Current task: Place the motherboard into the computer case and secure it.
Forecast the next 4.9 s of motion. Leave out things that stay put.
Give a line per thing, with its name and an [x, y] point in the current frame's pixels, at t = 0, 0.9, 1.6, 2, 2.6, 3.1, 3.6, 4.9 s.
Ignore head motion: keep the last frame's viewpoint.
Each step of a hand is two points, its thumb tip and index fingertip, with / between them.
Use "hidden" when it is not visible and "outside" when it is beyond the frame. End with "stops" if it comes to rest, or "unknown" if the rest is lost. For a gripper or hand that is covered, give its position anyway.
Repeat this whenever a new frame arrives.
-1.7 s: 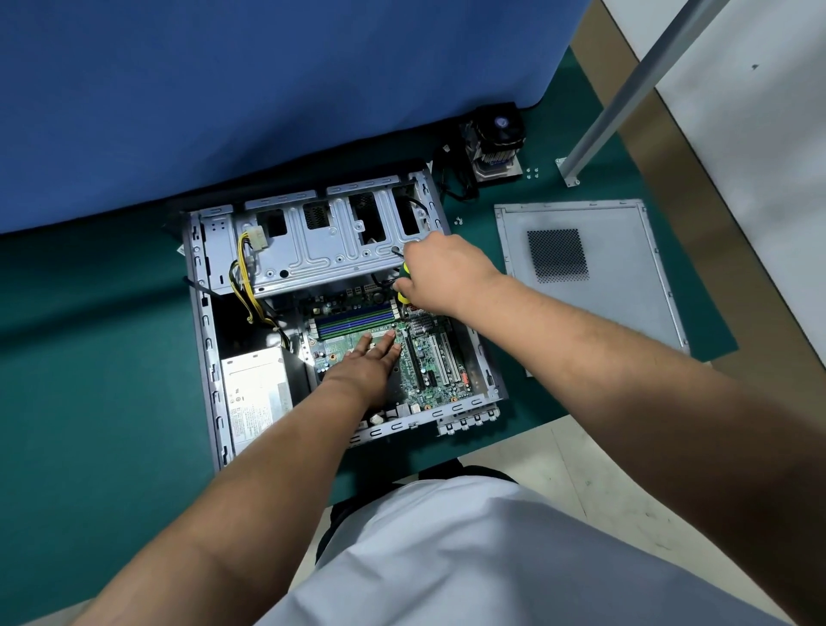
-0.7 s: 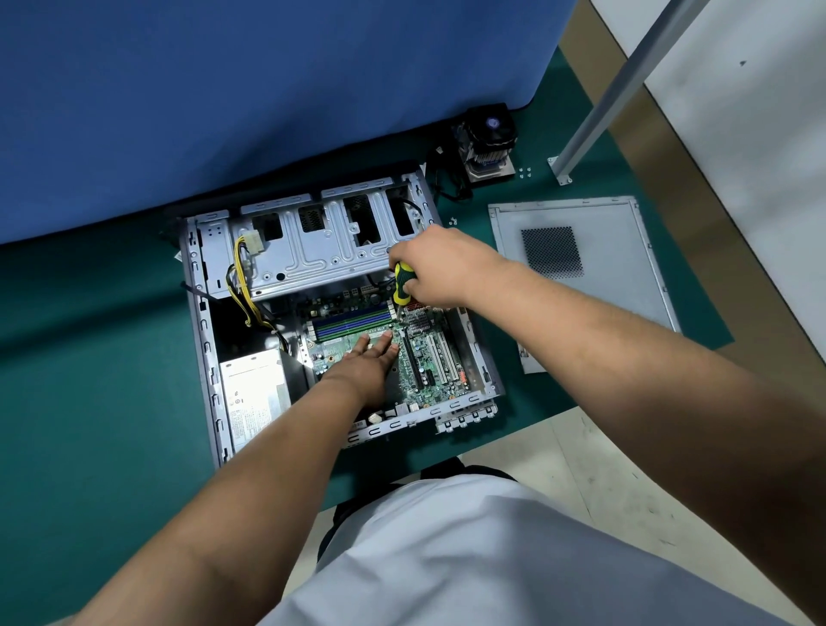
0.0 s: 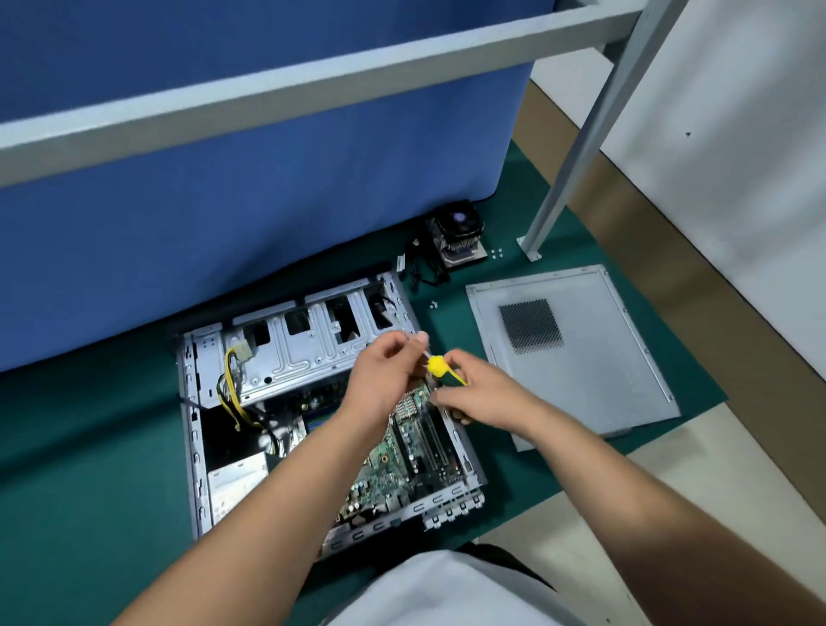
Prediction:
yellow and green screwdriver: [439, 367] [447, 297] [442, 298] [461, 298] [408, 368] [374, 417] [367, 378] [353, 396]
small silver screw: [432, 306] [432, 304] hidden hidden hidden [305, 369] [279, 395] [279, 413]
left hand: [423, 336]/[421, 359] [365, 313]/[359, 281] [365, 313]/[359, 281] [368, 307]/[365, 281] [357, 399]/[361, 392] [304, 374]/[300, 371] [281, 401]/[284, 392] [281, 418]/[288, 414]
right hand: [437, 397]/[437, 384] [433, 306]/[433, 303] [437, 302]/[437, 304] [436, 309]/[430, 307] [358, 396]/[371, 387] [353, 445]/[363, 439] [402, 377]/[407, 356] [384, 391]/[386, 367]

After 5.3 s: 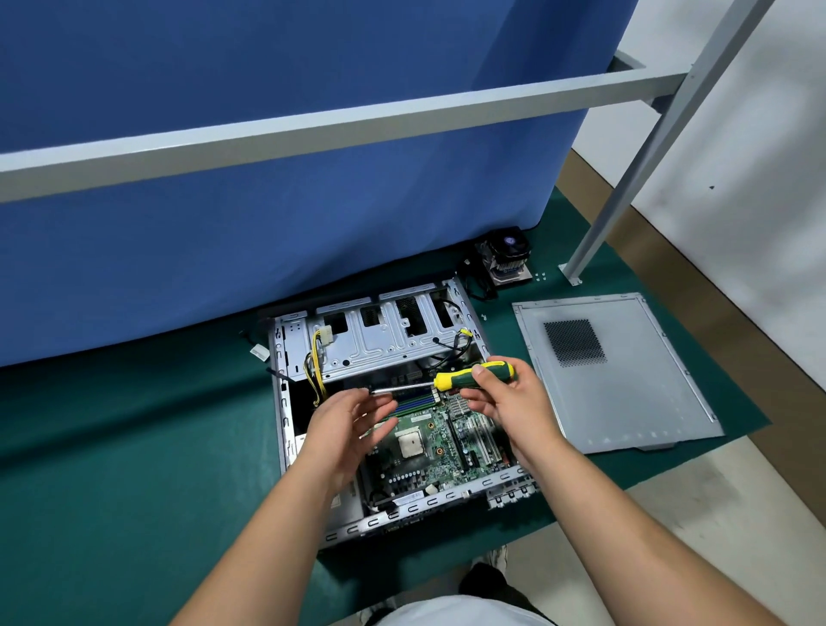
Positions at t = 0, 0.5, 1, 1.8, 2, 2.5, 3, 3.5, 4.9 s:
yellow and green screwdriver: [444, 381] [469, 390] [471, 393] [415, 443] [405, 451] [393, 463] [385, 467] [383, 475] [365, 476]
small silver screw: [372, 392] [401, 402] hidden hidden hidden hidden hidden hidden hidden
left hand: [367, 396]/[371, 397] [403, 491]/[396, 486] [373, 470]/[372, 465] [369, 406]/[363, 407] [368, 406]/[362, 409] [367, 405]/[360, 409] [367, 406]/[361, 409] [368, 407]/[362, 409] [377, 500]/[365, 470]
right hand: [476, 369]/[486, 361] [500, 376]/[507, 366] [499, 375]/[503, 361] [425, 428]/[426, 401] [412, 442]/[410, 411] [398, 457]/[393, 426] [388, 466]/[381, 436] [390, 480]/[379, 454] [335, 484]/[372, 453]

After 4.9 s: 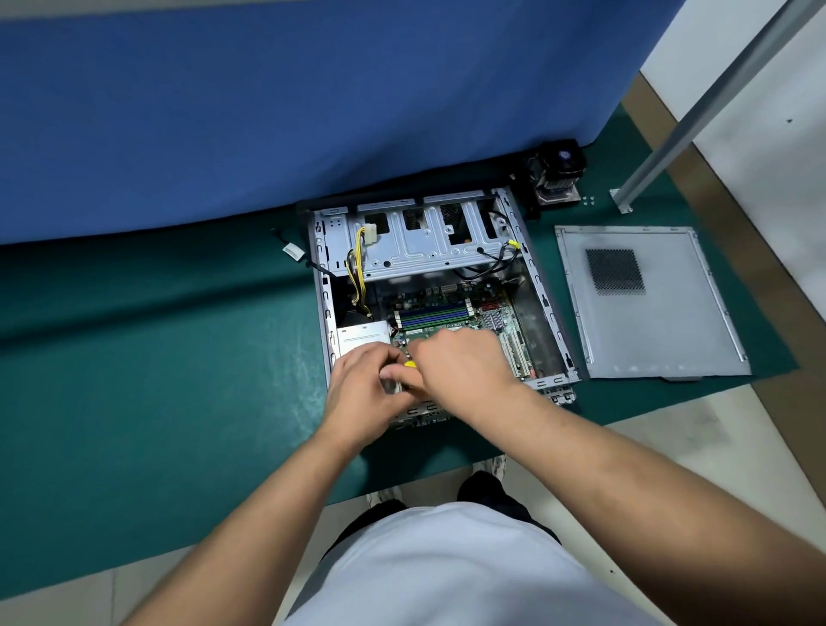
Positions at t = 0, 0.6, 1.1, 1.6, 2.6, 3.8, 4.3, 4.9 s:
yellow and green screwdriver: [410, 367] [411, 378] [420, 374] [413, 378] [459, 322] [546, 225] [522, 229] [559, 205]
left hand: [419, 390]/[407, 363] [421, 397]/[420, 365] [425, 393]/[418, 367] [424, 396]/[422, 366] [447, 352]/[444, 321] [474, 202]/[473, 179] [471, 205]/[471, 180] [479, 200]/[478, 180]
right hand: [383, 369]/[416, 347] [406, 389]/[402, 350] [413, 377]/[411, 347] [416, 383]/[404, 349] [472, 307]/[486, 296] [536, 236]/[536, 242] [520, 240]/[523, 240] [542, 223]/[540, 222]

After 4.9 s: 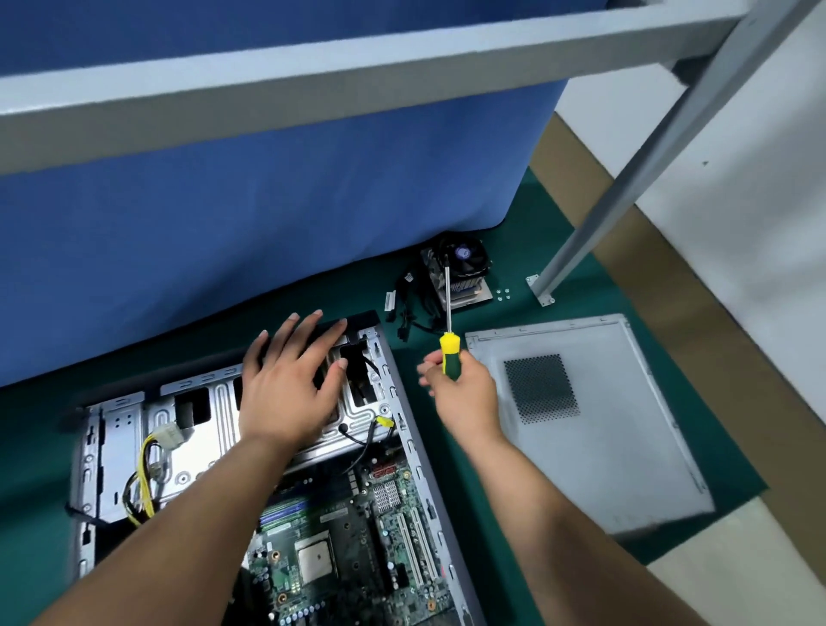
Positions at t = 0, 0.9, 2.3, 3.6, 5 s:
yellow and green screwdriver: [449, 342] [394, 443] [389, 464] [401, 457] outside
small silver screw: hidden hidden [288, 443] [307, 435] hidden
left hand: [337, 356]/[338, 322] [333, 499]/[344, 495] [270, 487]/[292, 470] [260, 498]/[276, 485] [234, 556]/[238, 475]
right hand: [431, 367]/[427, 368] [341, 493]/[354, 482] [445, 456]/[452, 424] [457, 445]/[470, 413] outside/[407, 567]

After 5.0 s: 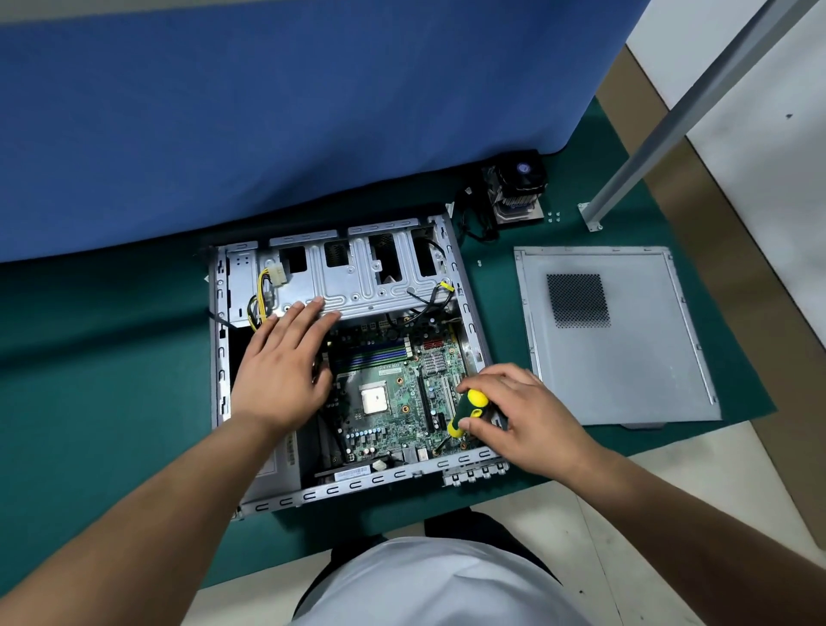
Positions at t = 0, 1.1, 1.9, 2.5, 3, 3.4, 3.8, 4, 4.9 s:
yellow and green screwdriver: [461, 421] [453, 443] [443, 436] [454, 438] [450, 441] [446, 433] [446, 433] [451, 444] [461, 420]
left hand: [325, 366]/[330, 310] [337, 369]/[342, 317] [458, 473]/[453, 424] [449, 465]/[445, 438] [451, 464]/[452, 433] [454, 466]/[453, 429] [452, 470]/[448, 423] [450, 461]/[449, 432] [455, 444]/[454, 422]
right hand: [463, 419]/[458, 384] [460, 442]/[437, 407] [411, 443]/[443, 415] [423, 455]/[445, 414] [425, 458]/[433, 416] [421, 452]/[443, 413] [414, 449]/[445, 412] [437, 457]/[432, 417] [454, 403]/[477, 385]

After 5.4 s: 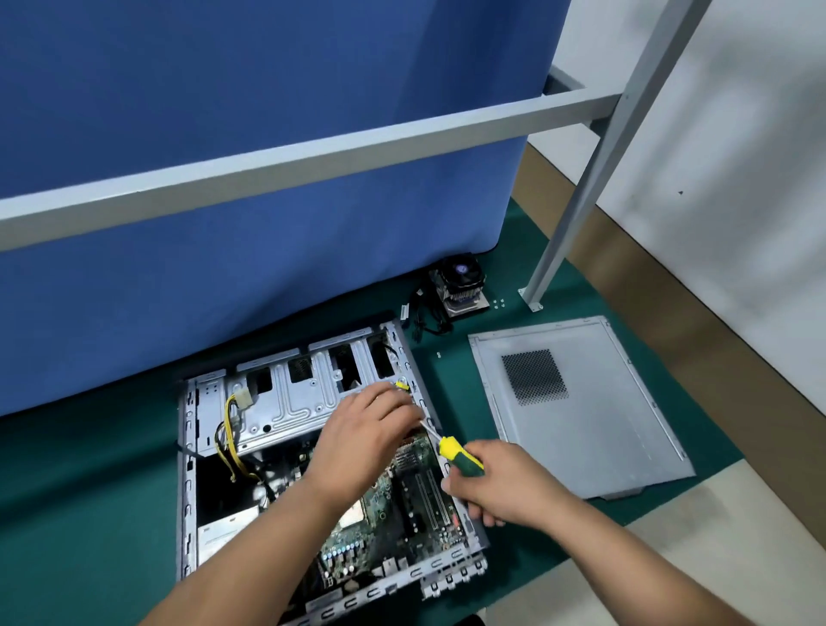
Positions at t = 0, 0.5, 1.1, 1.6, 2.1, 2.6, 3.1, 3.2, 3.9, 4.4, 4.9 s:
yellow and green screwdriver: [450, 448] [467, 365] [444, 342] [478, 352] [417, 412] [404, 429] [396, 448] [400, 435] [404, 435] [407, 439] [433, 443]
small silver screw: hidden hidden hidden hidden [391, 449] [383, 470] [319, 445] [318, 450] [320, 447] [322, 448] [380, 482]
left hand: [411, 417]/[418, 403] [354, 365]/[342, 333] [352, 366]/[340, 334] [351, 365]/[343, 338] [389, 452]/[395, 442] [377, 460]/[379, 459] [312, 441]/[314, 438] [314, 445]/[316, 443] [321, 453]/[332, 444] [325, 452]/[334, 444] [306, 461]/[306, 435]
right hand: [448, 478]/[459, 480] [457, 380]/[459, 389] [440, 353]/[445, 358] [463, 379]/[459, 375] [389, 453]/[400, 442] [385, 466]/[390, 462] [419, 454]/[423, 427] [434, 438]/[441, 412] [445, 433]/[450, 414] [448, 439]/[454, 423] [460, 427]/[466, 399]

